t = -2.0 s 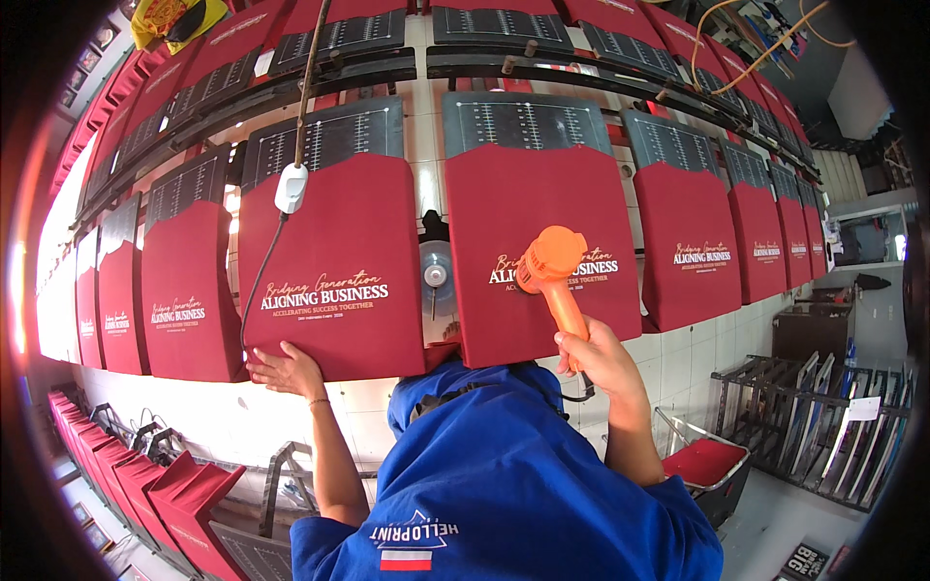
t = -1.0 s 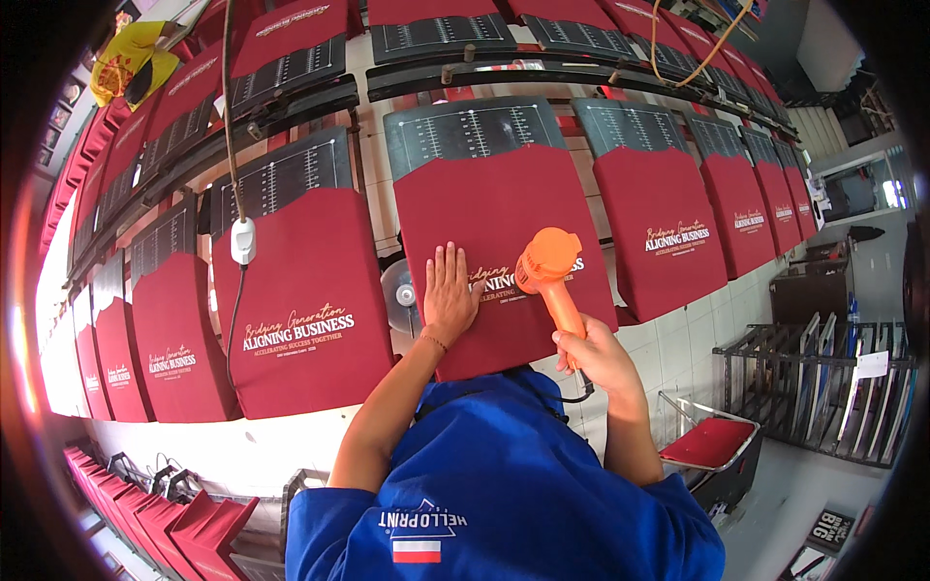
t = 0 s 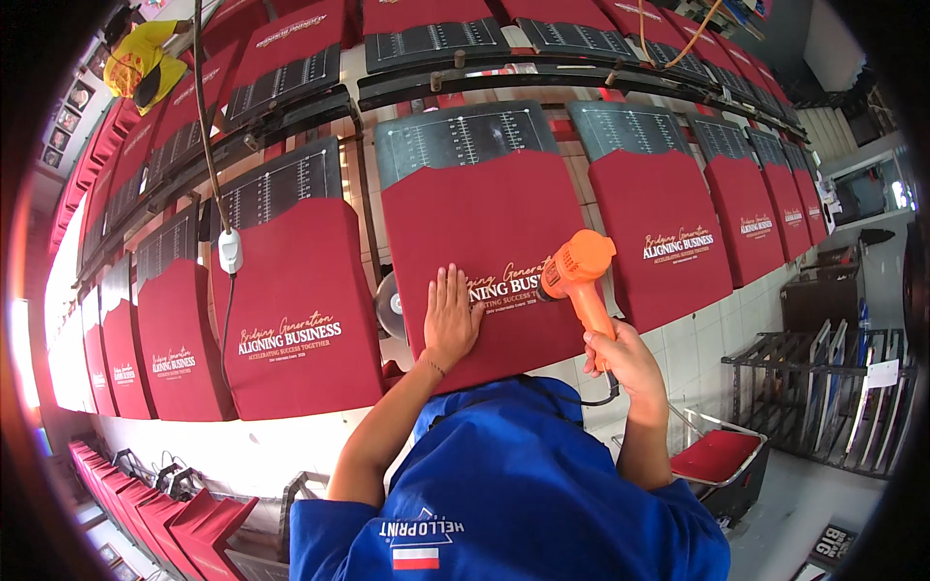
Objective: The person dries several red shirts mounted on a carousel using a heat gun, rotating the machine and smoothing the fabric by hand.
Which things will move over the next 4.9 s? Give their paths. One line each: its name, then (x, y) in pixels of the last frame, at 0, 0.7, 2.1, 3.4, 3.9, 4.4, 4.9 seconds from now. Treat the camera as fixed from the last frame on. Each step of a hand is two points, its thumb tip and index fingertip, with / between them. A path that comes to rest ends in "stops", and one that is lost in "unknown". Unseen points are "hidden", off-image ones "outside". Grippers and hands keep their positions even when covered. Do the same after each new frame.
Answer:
orange heat gun: (580, 275) (604, 275) (358, 318) (297, 317) (288, 319) (276, 320) (277, 314)
power cord with white socket: (230, 251) (230, 251) (171, 305) (127, 439) (153, 442) (117, 427) (101, 389)
left hand: (481, 304)/(459, 272) (478, 295)/(458, 264) (153, 279)/(163, 268) (83, 419)/(93, 421) (125, 431)/(134, 434) (102, 425)/(110, 411) (135, 427)/(141, 433)
right hand: (585, 333)/(585, 336) (601, 334)/(598, 336) (383, 376)/(390, 371) (298, 373)/(310, 369) (293, 375)/(303, 372) (282, 375)/(293, 377) (282, 367)/(294, 370)

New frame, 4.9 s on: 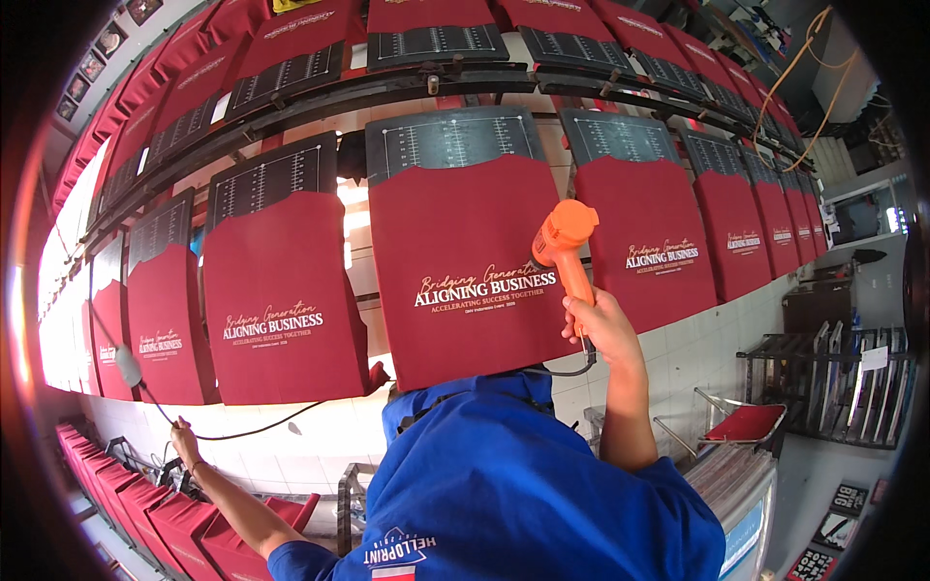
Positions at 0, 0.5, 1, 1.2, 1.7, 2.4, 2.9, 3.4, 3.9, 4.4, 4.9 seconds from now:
orange heat gun: (565, 245) (554, 256) (541, 252) (537, 253) (525, 256) (510, 255) (506, 251) (496, 260) (484, 261) (469, 262) (461, 270)
power cord with white socket: (128, 365) (220, 288) (217, 289) (236, 302) (211, 283) (212, 284) (231, 294) (230, 285) stops
left hand: (178, 414)/(185, 422) (216, 378)/(219, 380) (248, 376)/(240, 393) stops
right hand: (570, 297)/(569, 303) (560, 311)/(555, 311) (556, 309)/(556, 313) (556, 310)/(550, 310) (543, 315)/(542, 316) (533, 311)/(533, 312) (526, 308)/(527, 310) (518, 321)/(519, 322) (514, 318)/(516, 321) (501, 316)/(504, 318) (493, 329)/(495, 329)

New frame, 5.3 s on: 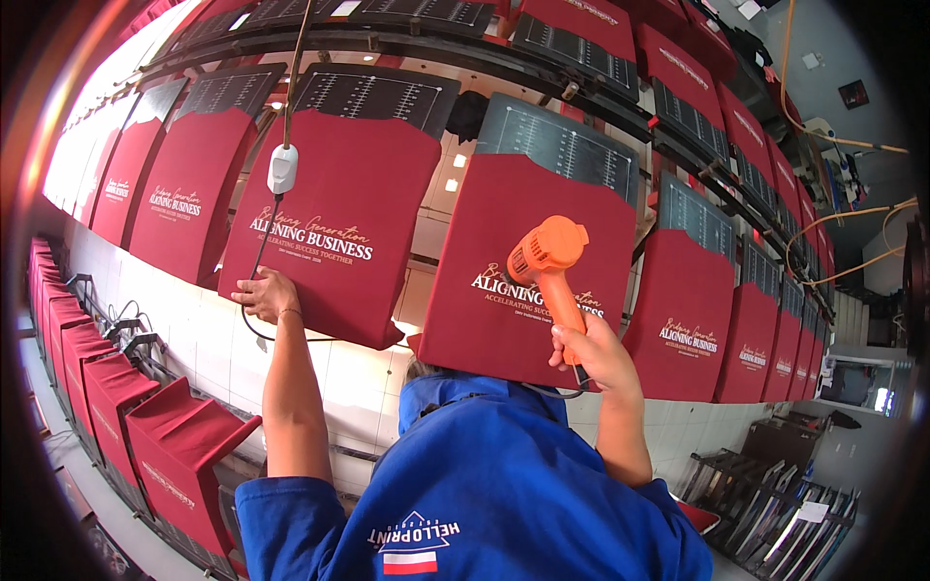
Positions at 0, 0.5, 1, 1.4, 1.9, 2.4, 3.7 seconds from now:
orange heat gun: (549, 263) (535, 260) (518, 258) (516, 255) (528, 248) (522, 284) (567, 304)
power cord with white socket: (282, 168) (286, 175) (281, 171) (288, 171) (298, 176) (294, 170) (310, 152)
left hand: (258, 268)/(236, 285) (258, 268)/(237, 285) (259, 269)/(238, 285) (261, 269)/(239, 285) (263, 271)/(242, 282) (263, 272)/(243, 280) (263, 291)/(234, 293)
right hand: (557, 327)/(555, 330) (544, 324)/(544, 326) (528, 327)/(527, 326) (520, 322)/(520, 324) (521, 313)/(519, 316) (513, 351)/(513, 355) (557, 363)/(553, 364)

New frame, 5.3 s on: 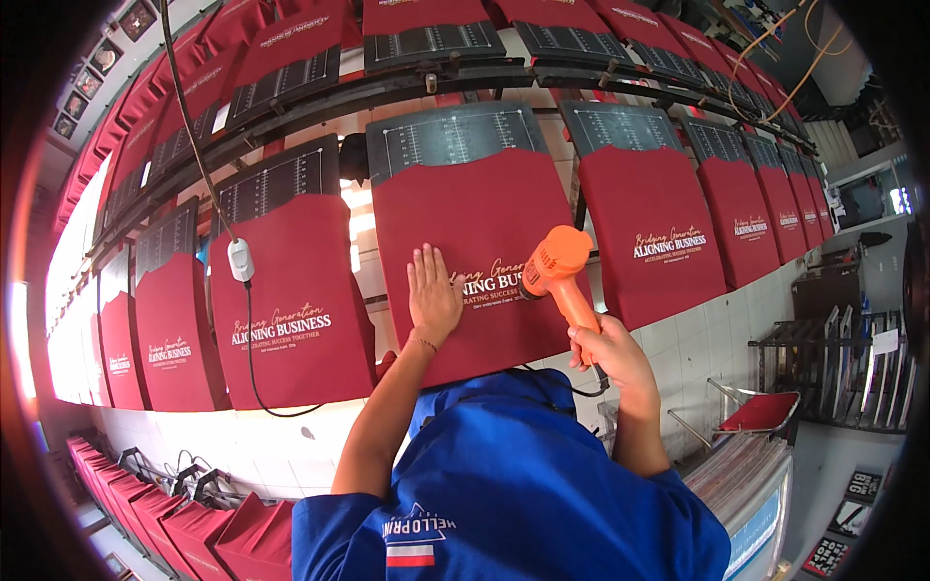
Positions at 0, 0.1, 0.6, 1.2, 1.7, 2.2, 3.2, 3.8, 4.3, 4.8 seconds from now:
orange heat gun: (559, 272) (569, 269) (589, 270) (575, 271) (361, 313) (281, 300) (283, 304) (270, 303) (269, 304) (252, 309)
power cord with white socket: (240, 260) (240, 260) (240, 260) (240, 260) (209, 291) (125, 358) (116, 305) (99, 303) stops
left hand: (461, 278)/(435, 252) (478, 309)/(455, 277) (460, 283)/(438, 254) (419, 308)/(397, 278) (199, 386)/(174, 383) (151, 414)/(155, 414) (150, 378)/(146, 378) (174, 378)/(167, 394) (179, 379)/(174, 392) unknown
right hand: (571, 329)/(569, 330) (574, 328)/(572, 330) (589, 329)/(586, 331) (561, 326)/(556, 332) (367, 376)/(375, 372) (279, 355)/(293, 358) (280, 361)/(293, 356) (270, 357)/(282, 356) (274, 359)/(286, 356) (262, 364)/(271, 365)

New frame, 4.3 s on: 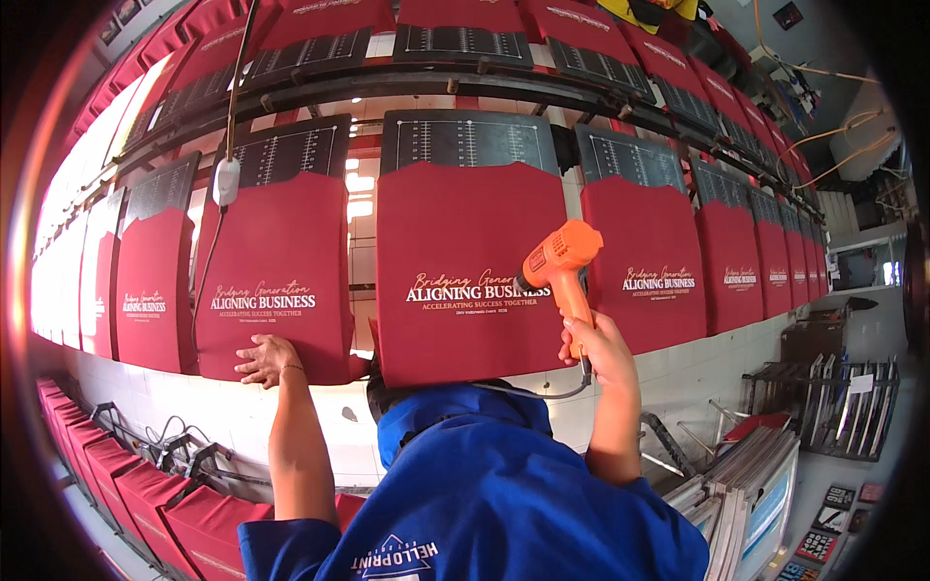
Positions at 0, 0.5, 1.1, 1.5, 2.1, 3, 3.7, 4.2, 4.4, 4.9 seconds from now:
orange heat gun: (562, 263) (544, 263) (529, 260) (514, 259) (500, 262) (483, 261) (461, 264) (454, 257) (444, 258) (422, 265)
right hand: (569, 319)/(563, 318) (555, 323)/(553, 326) (541, 321)/(538, 321) (529, 324)/(525, 322) (524, 320)/(525, 323) (504, 324)/(506, 327) (485, 329)/(489, 329) (479, 320)/(482, 322) (470, 320)/(475, 321) (454, 324)/(458, 322)

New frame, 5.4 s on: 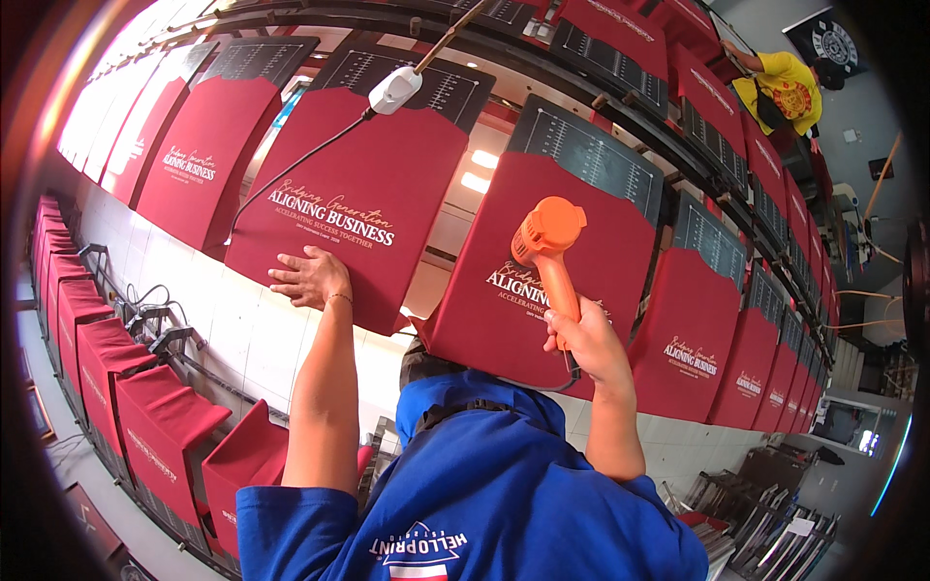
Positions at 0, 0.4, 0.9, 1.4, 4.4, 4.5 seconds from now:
orange heat gun: (548, 245) (534, 266) (544, 282) (558, 292) (645, 340) (644, 341)
right hand: (549, 312)/(550, 315) (546, 335)/(546, 336) (548, 351)/(548, 350) (565, 360)/(564, 358) (616, 387)/(609, 385) (618, 388)/(611, 388)

